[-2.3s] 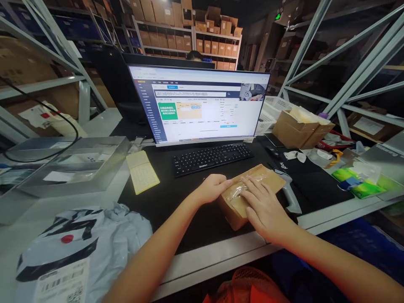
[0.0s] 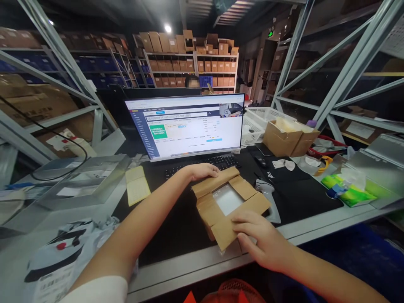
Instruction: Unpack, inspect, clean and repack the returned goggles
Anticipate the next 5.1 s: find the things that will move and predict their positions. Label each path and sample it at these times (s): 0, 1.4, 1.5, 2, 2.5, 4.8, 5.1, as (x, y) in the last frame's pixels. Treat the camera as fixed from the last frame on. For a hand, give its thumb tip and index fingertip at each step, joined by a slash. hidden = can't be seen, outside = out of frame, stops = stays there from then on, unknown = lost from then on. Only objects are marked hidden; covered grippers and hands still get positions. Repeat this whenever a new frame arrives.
brown cardboard shipping box: (230, 206) (234, 200) (233, 199) (228, 201) (228, 201) (232, 164) (214, 182)
left hand: (219, 176)/(221, 178) (227, 219)/(231, 213) (228, 220)/(227, 216) (207, 227)/(198, 224) (191, 212)/(186, 221) (224, 221)/(204, 182) (195, 220)/(205, 197)
right hand: (240, 237)/(232, 234) (251, 178)/(246, 172) (246, 184)/(245, 175) (244, 182)/(241, 187) (243, 182)/(239, 185) (246, 170)/(240, 155) (222, 177)/(221, 149)

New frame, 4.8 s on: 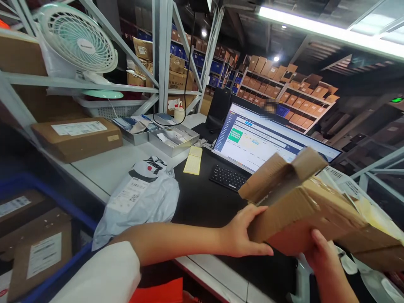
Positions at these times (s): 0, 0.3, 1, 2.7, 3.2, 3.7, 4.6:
brown cardboard shipping box: (300, 210) (273, 213) (287, 213) (246, 235) (269, 253) (252, 236) (251, 223)
silver goggles box sleeve: hidden hidden hidden (240, 225) (257, 238) (248, 225) (247, 221)
left hand: (273, 257)/(266, 205) (244, 230)/(251, 215) (230, 211)/(232, 201) (240, 190)/(238, 192) (244, 190)/(234, 191) (242, 189)/(236, 191) (232, 253)/(227, 239)
right hand: (312, 228)/(303, 206) (288, 215)/(294, 188) (323, 210)/(304, 203) (275, 219)/(257, 221) (286, 214)/(283, 216) (289, 236)/(284, 222) (228, 261)/(236, 261)

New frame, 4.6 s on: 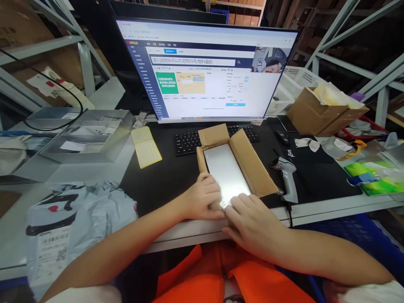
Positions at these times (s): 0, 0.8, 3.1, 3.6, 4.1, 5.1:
brown cardboard shipping box: (234, 173) (233, 172) (232, 179) (232, 179) (232, 179) (226, 177)
grey plastic mailer bag: (76, 227) (76, 227) (85, 244) (77, 243) (56, 243) (56, 243)
silver goggles box sleeve: (226, 174) (226, 174) (226, 174) (226, 174) (226, 174) (251, 183)
left hand: (226, 215)/(217, 206) (227, 209)/(214, 204) (92, 200)/(93, 194) (81, 197)/(82, 194) (149, 167)/(156, 164) (235, 199)/(259, 156)
right hand: (225, 224)/(232, 219) (237, 213)/(234, 213) unknown

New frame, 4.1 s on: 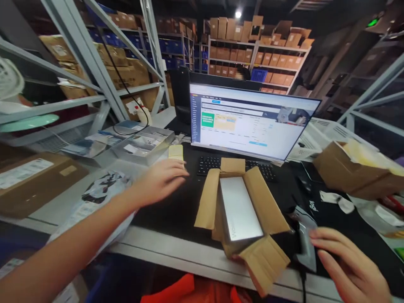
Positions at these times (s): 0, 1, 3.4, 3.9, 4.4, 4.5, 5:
brown cardboard shipping box: (243, 217) (236, 209) (58, 201) (65, 173) (95, 172) stops
silver goggles box sleeve: (240, 209) (258, 221) (221, 193) (221, 193) (221, 193) (221, 193) (234, 193)
left hand: (178, 179)/(184, 177) (239, 231)/(270, 196) (99, 221)/(54, 223) (96, 196)/(54, 187) (142, 201)/(135, 188) (177, 195)/(176, 179) (218, 204)/(215, 170)
right hand: (313, 247)/(301, 244) (246, 253)/(252, 250) (320, 244)/(307, 228) unknown

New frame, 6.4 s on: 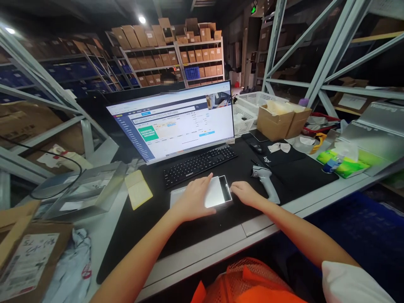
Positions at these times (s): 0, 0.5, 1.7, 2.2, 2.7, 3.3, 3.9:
silver goggles box sleeve: (199, 196) (199, 195) (177, 222) (137, 235) (176, 235) (176, 226) (167, 230)
black inner box tray: (226, 189) (226, 187) (228, 191) (232, 177) (225, 180) stops
left hand: (215, 212)/(213, 174) (210, 209)/(211, 176) (155, 258)/(159, 226) (120, 272)/(128, 241) (163, 265)/(167, 236) (163, 256)/(167, 227) (163, 251)/(168, 225)
right hand: (231, 187)/(237, 193) (227, 198)/(213, 177) (242, 194)/(225, 179) (243, 180)/(235, 162) (205, 236)/(193, 225) (191, 233)/(182, 219) (181, 238)/(171, 221)

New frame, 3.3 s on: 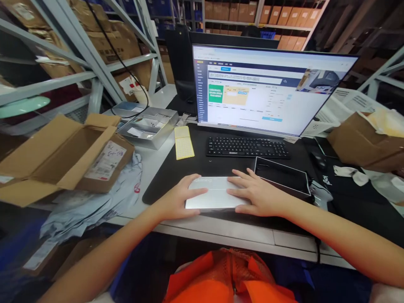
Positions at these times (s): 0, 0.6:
silver goggles box sleeve: (215, 194) (206, 193)
right hand: (232, 211)/(223, 192) (221, 210)/(213, 188)

